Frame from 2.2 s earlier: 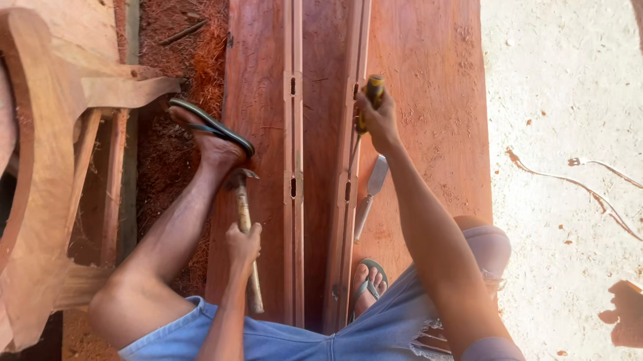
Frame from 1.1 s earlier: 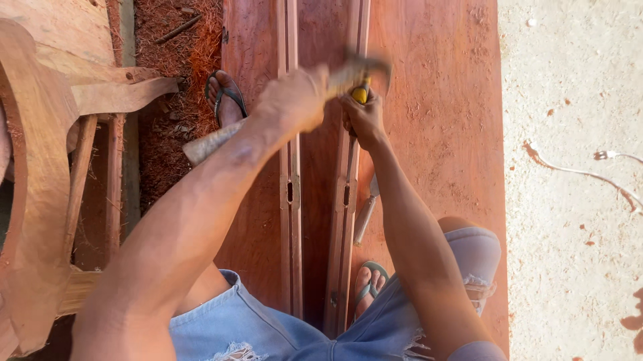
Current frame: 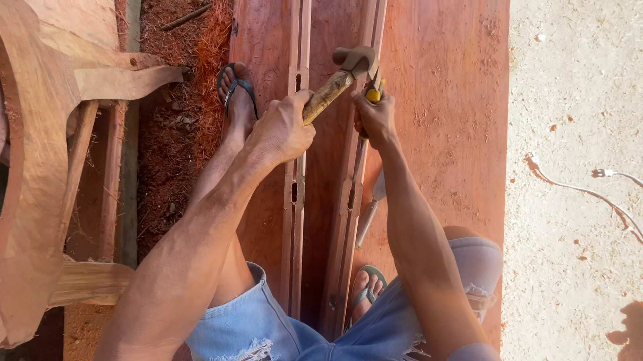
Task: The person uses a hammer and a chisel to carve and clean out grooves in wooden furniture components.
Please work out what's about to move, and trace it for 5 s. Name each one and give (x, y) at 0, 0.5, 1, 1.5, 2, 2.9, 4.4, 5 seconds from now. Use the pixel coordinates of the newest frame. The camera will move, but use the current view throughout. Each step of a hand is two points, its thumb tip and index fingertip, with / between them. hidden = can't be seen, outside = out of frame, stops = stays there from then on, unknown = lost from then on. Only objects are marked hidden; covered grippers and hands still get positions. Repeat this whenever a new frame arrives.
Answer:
claw hammer with wooden handle: (301, 115) (308, 110) (310, 122) (303, 130) (307, 121) (333, 25) (313, 99) (329, 66)
narrow chisel with yellow-black handle: (368, 115) (365, 121) (365, 123) (370, 132) (378, 122) (369, 112) stops
left hand: (306, 126)/(318, 107) (307, 115)/(320, 109) (320, 130)/(327, 114) (313, 136)/(319, 132) (313, 133)/(325, 108) (338, 30)/(334, 0) (322, 101)/(329, 84) (333, 69)/(339, 53)
right hand: (355, 92)/(360, 104) (347, 99)/(357, 112) (345, 104)/(349, 117) (355, 118)/(357, 126) (370, 89)/(373, 99) (355, 96)/(364, 99) (354, 90)/(363, 97) (351, 95)/(364, 101)

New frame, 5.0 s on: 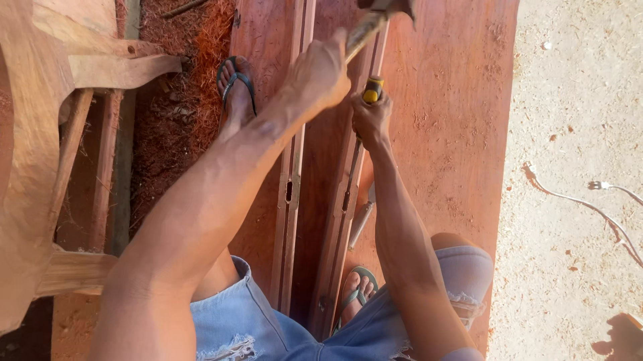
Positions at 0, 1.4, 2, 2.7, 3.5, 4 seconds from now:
claw hammer with wooden handle: (332, 65) (334, 62) (322, 111) (313, 119) (272, 260) (253, 291)
narrow chisel with yellow-black handle: (367, 112) (368, 116) (370, 129) (375, 134) (325, 294) (338, 290)
left hand: (336, 69)/(342, 53) (339, 68)/(350, 47) (337, 121)/(343, 112) (322, 133)/(336, 109) (286, 262)/(284, 257) (275, 297)/(281, 285)
right hand: (353, 94)/(365, 101) (356, 97)/(362, 96) (356, 109)/(364, 112) (369, 100)/(372, 108) (307, 311)/(304, 305) (325, 306)/(321, 307)

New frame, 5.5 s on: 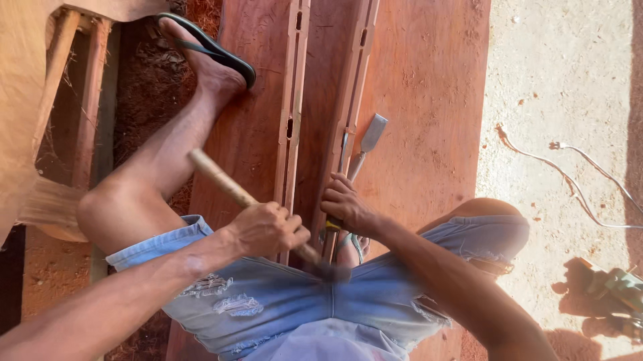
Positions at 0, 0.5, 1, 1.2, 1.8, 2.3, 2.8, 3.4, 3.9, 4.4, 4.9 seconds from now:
claw hammer with wooden handle: (273, 221) (267, 223) (273, 227) (272, 226) (274, 225) (269, 228) (272, 235) (276, 226) (280, 234) (285, 230) (280, 216)
narrow chisel with yellow-black handle: (338, 191) (339, 205) (333, 218) (334, 210) (336, 211) (333, 209) (334, 206) (342, 214) (342, 210) (344, 208) (346, 197)
left hand: (296, 233)/(295, 231) (292, 230)/(291, 227) (296, 235)/(296, 234) (299, 234)/(295, 233) (297, 229)/(289, 231) (297, 248)/(292, 242) (298, 250)/(296, 245) (300, 237)/(299, 233) (308, 246)/(306, 243) (309, 244)/(306, 241) (300, 227)/(299, 226)
right hand: (317, 227)/(326, 213) (322, 239)/(324, 236) (317, 245)/(320, 243) (314, 241)/(317, 238) (315, 241)/(323, 237) (312, 249)/(323, 234) (316, 249)/(325, 230) (323, 253)/(335, 242) (326, 243)/(336, 237) (328, 239)/(337, 233) (328, 232)/(336, 224)

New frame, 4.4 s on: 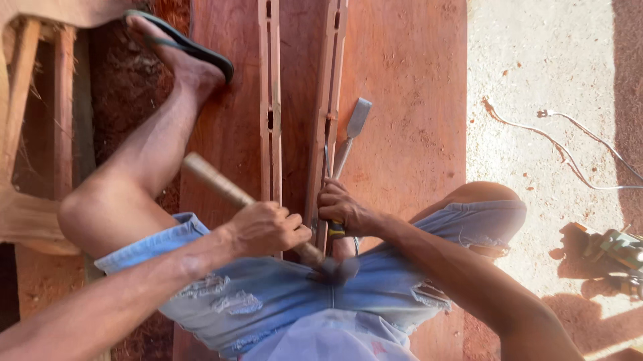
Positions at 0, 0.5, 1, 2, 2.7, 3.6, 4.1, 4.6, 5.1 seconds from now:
claw hammer with wooden handle: (273, 223) (268, 209) (254, 184) (180, 150) (185, 204) (209, 244) (202, 232) (197, 227) (216, 235)
narrow chisel with yellow-black handle: (332, 195) (331, 184) (411, 111) (273, 167) (272, 205) (268, 192) (267, 188) stops
left hand: (299, 234)/(296, 231) (289, 218)/(288, 217) (278, 180)/(272, 179) (201, 133)/(194, 140) (210, 201)/(199, 193) (238, 247)/(237, 245) (234, 230)/(227, 234) (223, 226)/(223, 229) (242, 237)/(243, 235)
right hand: (318, 227)/(327, 221) (316, 220)/(325, 211) (390, 106)/(391, 118) (247, 206)/(260, 191) (260, 240)/(267, 230) (255, 232)/(264, 221) (253, 221)/(264, 219) (256, 220)/(262, 211) (260, 237)/(265, 224)

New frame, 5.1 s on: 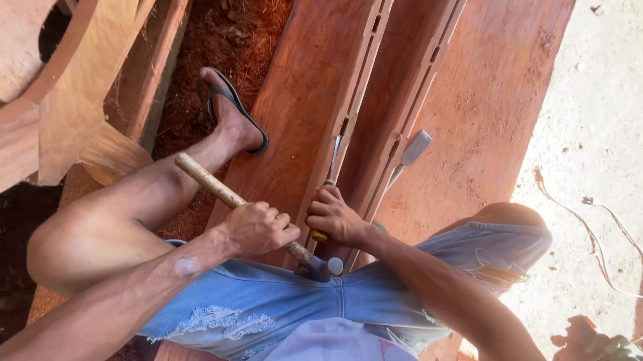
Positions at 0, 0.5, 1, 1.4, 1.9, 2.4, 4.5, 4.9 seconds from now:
claw hammer with wooden handle: (263, 221) (263, 223) (265, 230) (259, 216) (265, 232) (253, 210) (262, 218) (261, 196)
narrow chisel with yellow-black handle: (328, 191) (324, 205) (312, 212) (299, 216) (296, 215) hidden (406, 142) (429, 191)
left hand: (285, 230)/(287, 229) (292, 237)/(291, 232) (292, 244)/(289, 241) (286, 227)/(277, 227) (288, 245)/(287, 241) (280, 217)/(278, 216) (295, 225)/(289, 220) (288, 206)/(290, 204)
right hand: (307, 237)/(311, 225) (310, 238)/(313, 230) (309, 239)/(315, 228) (302, 233)/(311, 227) (303, 230)/(313, 224) (349, 165)/(345, 168) (414, 128)/(412, 137) (417, 207)/(411, 204)

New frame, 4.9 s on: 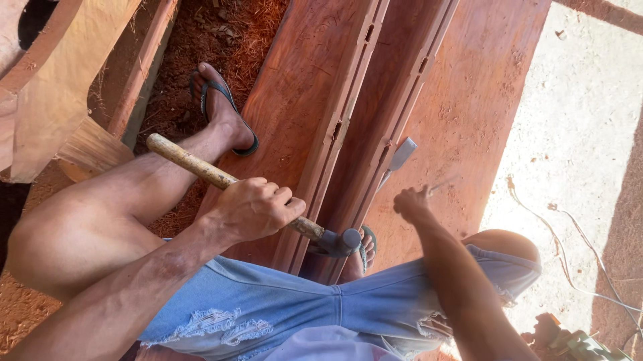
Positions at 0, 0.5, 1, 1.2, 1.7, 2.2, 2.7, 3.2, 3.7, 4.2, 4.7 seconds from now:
claw hammer with wooden handle: (259, 199) (249, 193) (243, 193) (252, 184) (242, 133) (244, 116) (233, 116) (250, 125) (253, 123) (258, 134) (264, 130)
narrow chisel with yellow-black handle: (422, 195) (447, 204) (447, 204) (447, 204) (447, 204) hidden hidden hidden hidden hidden hidden
wide flat metal chisel: (393, 167) (393, 167) (393, 167) (393, 167) (456, 152) (404, 102) (349, 94) (353, 98) (367, 85) (376, 96) (363, 115)
left hand: (286, 209)/(288, 207) (279, 196)/(280, 200) (277, 193)/(276, 201) (278, 184)/(283, 190) (263, 134)/(262, 131) (284, 107)/(257, 111) (266, 114)/(256, 99) (280, 123)/(273, 108) (283, 123)/(274, 108) (291, 126)/(277, 120) (290, 126)/(277, 122)
right hand: (403, 211)/(397, 207) (375, 185)/(383, 172) (419, 198)/(442, 193) (395, 184)/(402, 190) (470, 169)/(475, 174) (459, 63)/(444, 63) (323, 90)/(343, 108) (325, 92)/(342, 110) (333, 84)/(343, 91) (388, 78)/(390, 83) (380, 96)/(385, 105)

